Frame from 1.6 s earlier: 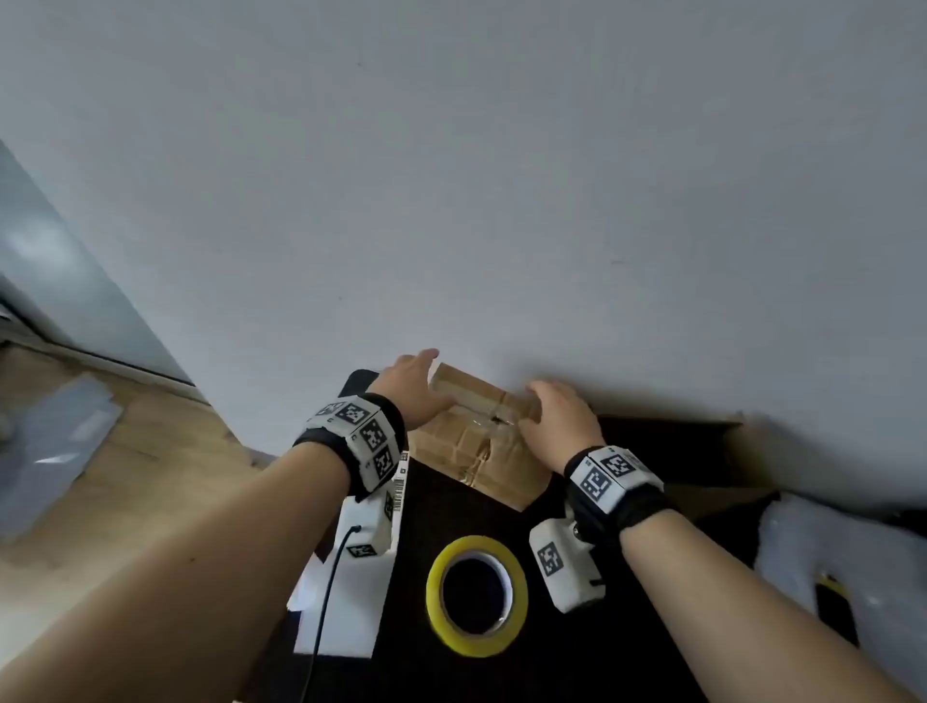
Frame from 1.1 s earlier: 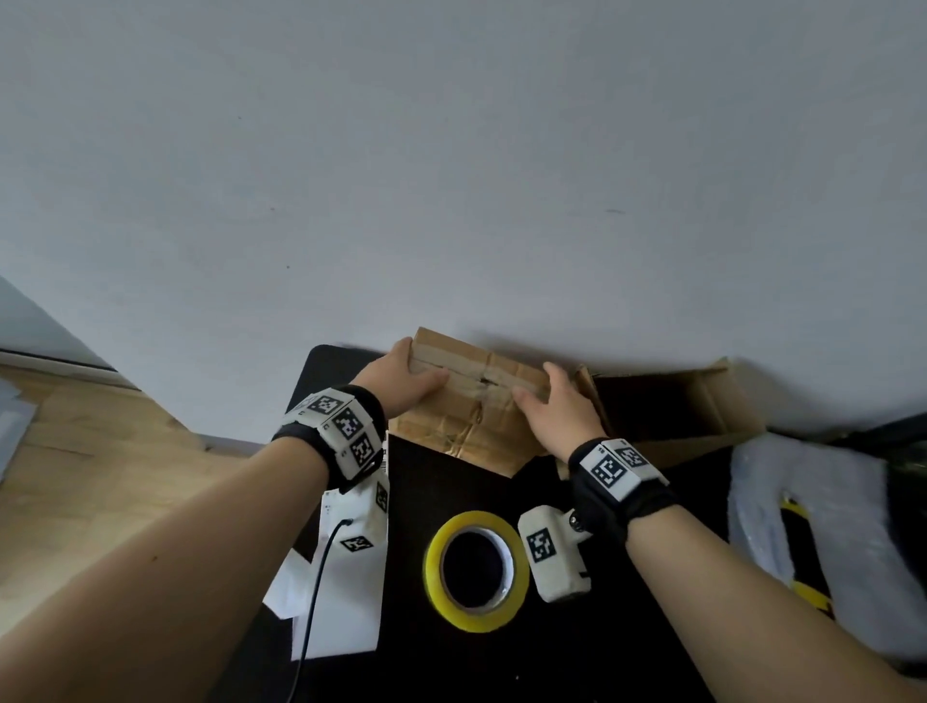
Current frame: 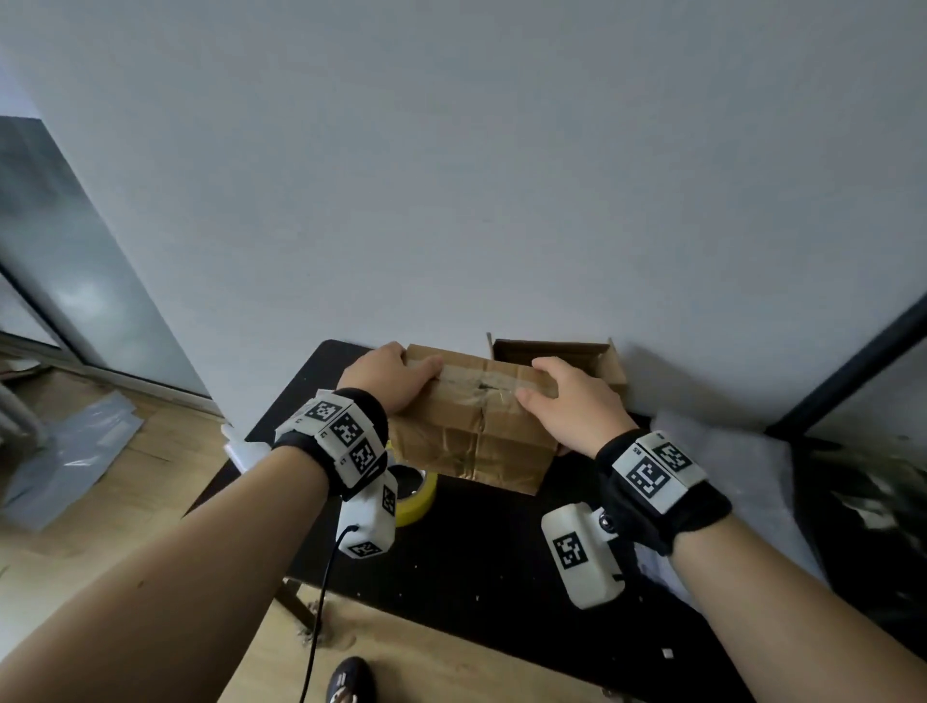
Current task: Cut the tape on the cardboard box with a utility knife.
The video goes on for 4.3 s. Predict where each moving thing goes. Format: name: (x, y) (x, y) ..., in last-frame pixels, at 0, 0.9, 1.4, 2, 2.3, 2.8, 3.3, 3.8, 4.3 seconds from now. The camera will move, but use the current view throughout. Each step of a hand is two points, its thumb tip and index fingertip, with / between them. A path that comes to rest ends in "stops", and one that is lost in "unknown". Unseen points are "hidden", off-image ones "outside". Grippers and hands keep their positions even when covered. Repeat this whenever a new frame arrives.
worn taped cardboard box: (475, 419) (553, 495) stops
yellow and black utility knife: (694, 502) (694, 502) (694, 502) (694, 514) (706, 497) (646, 456) (616, 447) (586, 445) (566, 440)
left hand: (438, 355)/(410, 369) (521, 464)/(489, 442) (526, 449)/(500, 432) (524, 449)/(499, 433) (527, 449)/(500, 432) (520, 471)/(506, 415) (495, 492)/(504, 427) (493, 489)/(502, 427) (493, 487)/(497, 423)
right hand: (516, 384)/(527, 356) (616, 475)/(611, 445) (692, 486)/(694, 522) (676, 531)/(712, 509) (711, 485)/(702, 513) (659, 477)/(630, 440) (616, 445)/(602, 433) (589, 445)/(579, 437) (557, 445)/(537, 433)

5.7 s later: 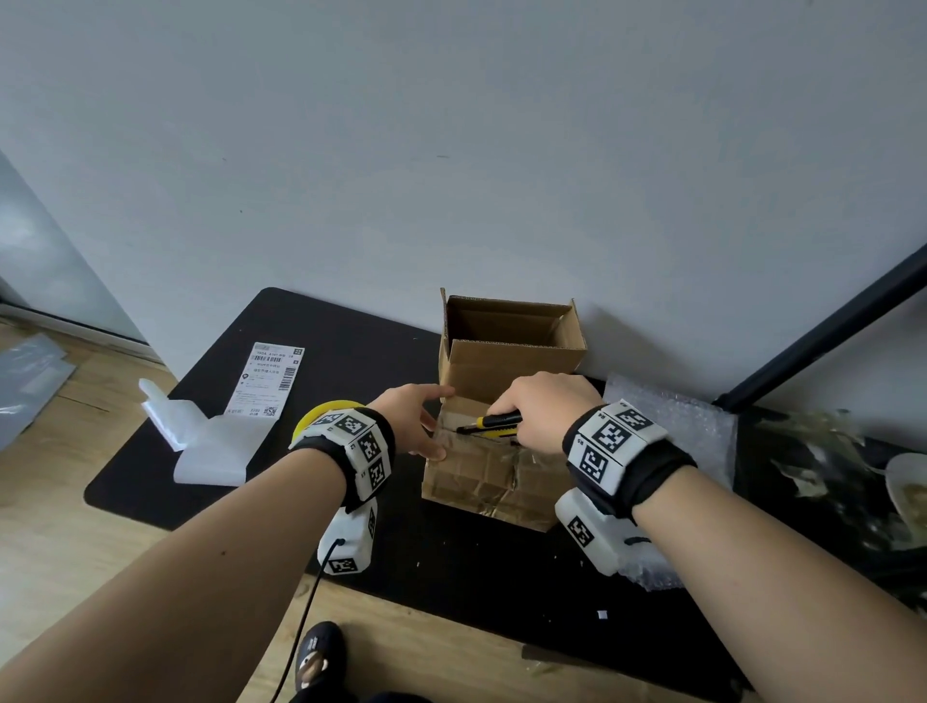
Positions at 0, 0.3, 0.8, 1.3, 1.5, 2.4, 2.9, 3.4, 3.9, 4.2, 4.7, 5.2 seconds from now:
worn taped cardboard box: (492, 467) (501, 469) (503, 469) (506, 470) (507, 468) stops
yellow and black utility knife: (503, 423) (522, 428) (557, 434) (579, 431) (572, 442) (638, 466) (651, 479) (646, 479) (647, 489) (651, 495) (644, 496) (659, 510)
left hand: (439, 455)/(452, 389) (465, 464)/(483, 391) (479, 484)/(508, 407) (476, 486)/(507, 410) (478, 488)/(509, 411) (539, 503)/(561, 421) (564, 508)/(575, 427) (556, 504)/(573, 425) (558, 506)/(573, 425) (558, 509)/(575, 427) (560, 504)/(572, 423) (561, 503)/(570, 421)
right hand: (518, 417)/(479, 421) (532, 419)/(497, 423) (570, 419)/(534, 430) (600, 420)/(557, 423) (586, 433)/(554, 438) (659, 456)/(656, 474) (658, 471)/(625, 464) (656, 468)/(620, 462) (653, 475)/(624, 468) (660, 479)/(627, 473) (648, 479)/(624, 485) (665, 499)/(633, 491)

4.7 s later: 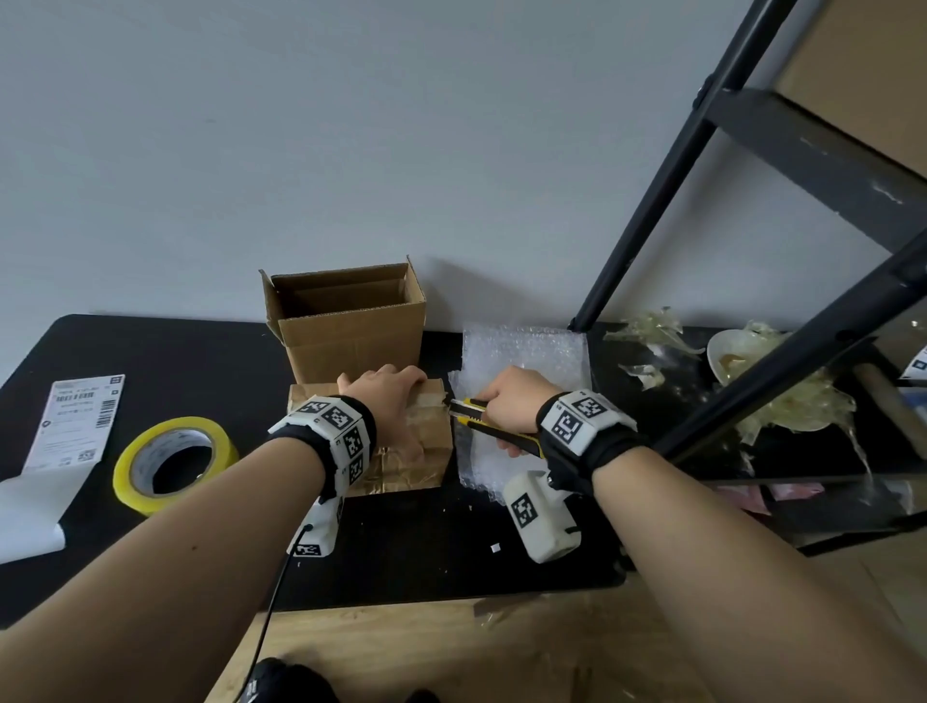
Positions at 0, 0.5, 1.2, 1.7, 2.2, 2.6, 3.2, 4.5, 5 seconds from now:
worn taped cardboard box: (372, 438) (373, 438) (377, 434) (354, 454) (358, 457) (343, 460) (337, 452) stops
yellow and black utility knife: (497, 425) (511, 433) (496, 405) (467, 430) (468, 436) (462, 427) (478, 427) (473, 456) (480, 450)
left hand: (424, 456)/(426, 376) (423, 455)/(424, 374) (407, 432)/(395, 365) (349, 407)/(308, 377) (365, 438)/(402, 395) (371, 419)/(338, 399) (377, 472)/(392, 389) (380, 479)/(391, 392) (378, 482)/(395, 393)
right hand: (495, 407)/(480, 420) (511, 421)/(489, 423) (502, 389)/(482, 400) (467, 416)/(450, 422) (470, 420)/(450, 424) (461, 412)/(446, 423) (474, 418)/(455, 423) (462, 444)/(442, 430) (474, 436)/(447, 430)

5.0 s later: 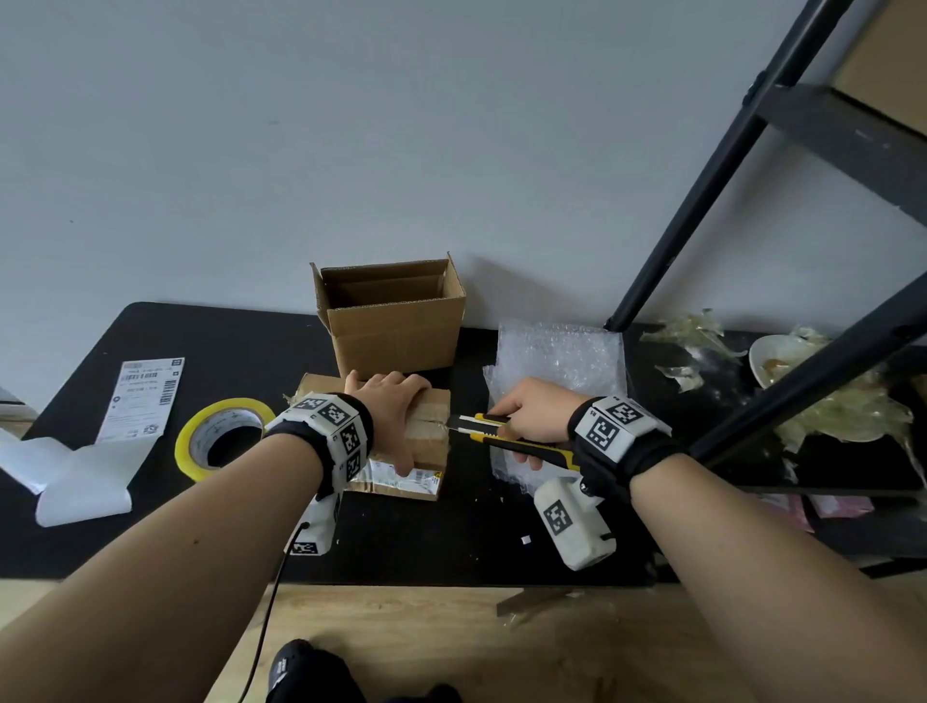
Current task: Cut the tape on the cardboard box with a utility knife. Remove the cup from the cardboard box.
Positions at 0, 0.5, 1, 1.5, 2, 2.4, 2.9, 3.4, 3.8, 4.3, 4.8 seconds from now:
yellow and black utility knife: (514, 441) (510, 445) (509, 461) (529, 463) (539, 404) (503, 368) (490, 314) (445, 320) (315, 258) (438, 346) (353, 319)
left hand: (415, 467)/(433, 383) (433, 456)/(427, 407) (443, 428)/(429, 426) (436, 424)/(429, 412) (418, 402)/(416, 381) (403, 405)/(393, 372) (395, 374)/(369, 383) (382, 362)/(358, 382) (337, 342)/(324, 363) (383, 405)/(377, 377) (358, 383)/(353, 379)
right hand: (509, 427)/(482, 421) (509, 421)/(482, 414) (510, 429)/(480, 420) (514, 437)/(489, 424) (506, 367)/(517, 402) (500, 350)/(502, 368) (504, 332)/(498, 342) (479, 346)/(471, 347) (420, 306)/(417, 311) (507, 392)/(498, 404) (408, 351)/(449, 395)

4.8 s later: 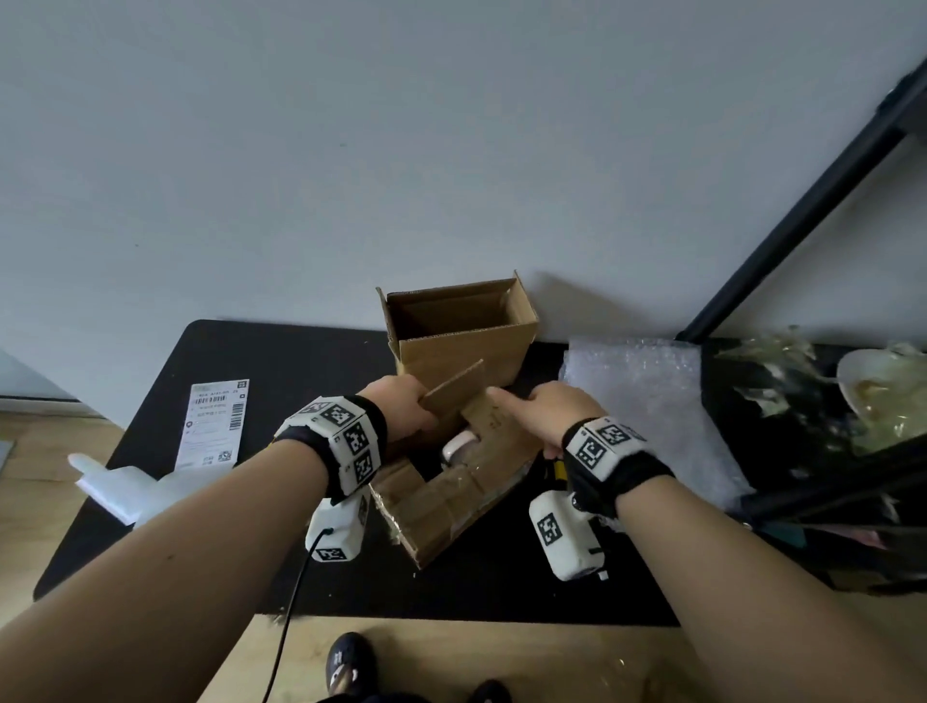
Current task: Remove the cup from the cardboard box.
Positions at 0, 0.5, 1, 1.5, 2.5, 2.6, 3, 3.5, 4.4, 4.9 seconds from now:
worn taped cardboard box: (455, 468) (465, 474) (437, 470) (433, 481) (432, 449) (429, 446) (311, 421) (291, 357) (287, 307) (279, 306)
pink cup: (461, 448) (461, 448) (458, 459) (464, 446) (531, 416) (527, 420) (461, 420) (480, 433) stops
left hand: (434, 419)/(426, 411) (428, 409)/(413, 395) (426, 415)/(427, 401) (427, 414)/(445, 405) (377, 398)/(406, 401) (366, 396)/(392, 398) (235, 402)/(256, 391) (209, 358)/(227, 349) (271, 328)/(271, 327) (353, 329)/(353, 335)
right hand: (487, 387)/(528, 430) (541, 442)/(515, 416) (467, 453)/(446, 429) (455, 435)/(471, 440) (555, 400)/(569, 410) (547, 408)/(563, 418) (480, 422)/(495, 425) (454, 377)/(451, 390) (322, 304)/(341, 287) (437, 287)/(425, 292)

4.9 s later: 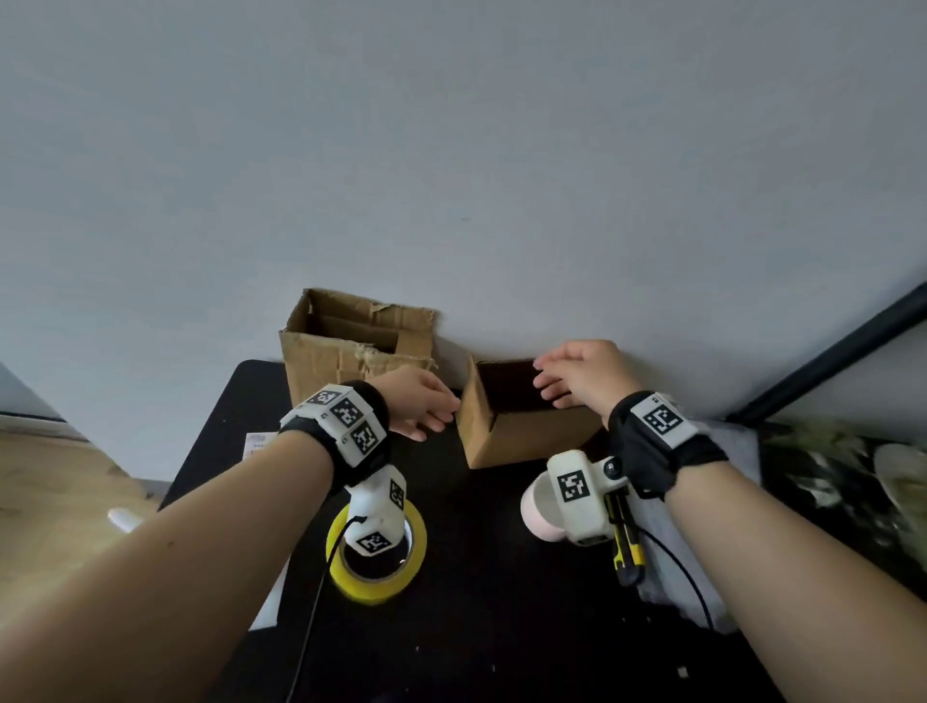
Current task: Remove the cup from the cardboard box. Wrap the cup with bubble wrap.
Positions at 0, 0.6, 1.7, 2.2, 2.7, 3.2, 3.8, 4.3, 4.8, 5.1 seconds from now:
pink cup: (547, 507) (547, 507) (547, 507) (547, 507) (547, 507) (547, 507) (549, 502) (617, 444) (572, 523) (526, 547)
bubble wrap sheet: (702, 522) (702, 522) (665, 476) (599, 501) (552, 526) (529, 528) (509, 534) (514, 535) (515, 533) (517, 503)
left hand: (457, 400)/(457, 406) (527, 369)/(521, 386) (673, 446)/(677, 441) (600, 463)/(626, 473) (531, 474)/(526, 473) (583, 514)/(562, 511) (546, 502)/(542, 512) (551, 495)/(536, 506) (560, 483)/(557, 498) (585, 477)/(582, 507)
right hand: (546, 365)/(538, 370) (693, 506)/(695, 496) (724, 477)/(719, 463) (701, 473)/(708, 469) (650, 496)/(652, 504) (613, 526)/(573, 513) (591, 511)/(587, 510) (655, 456)/(671, 475) (605, 514)/(627, 536) (562, 524)/(571, 550)

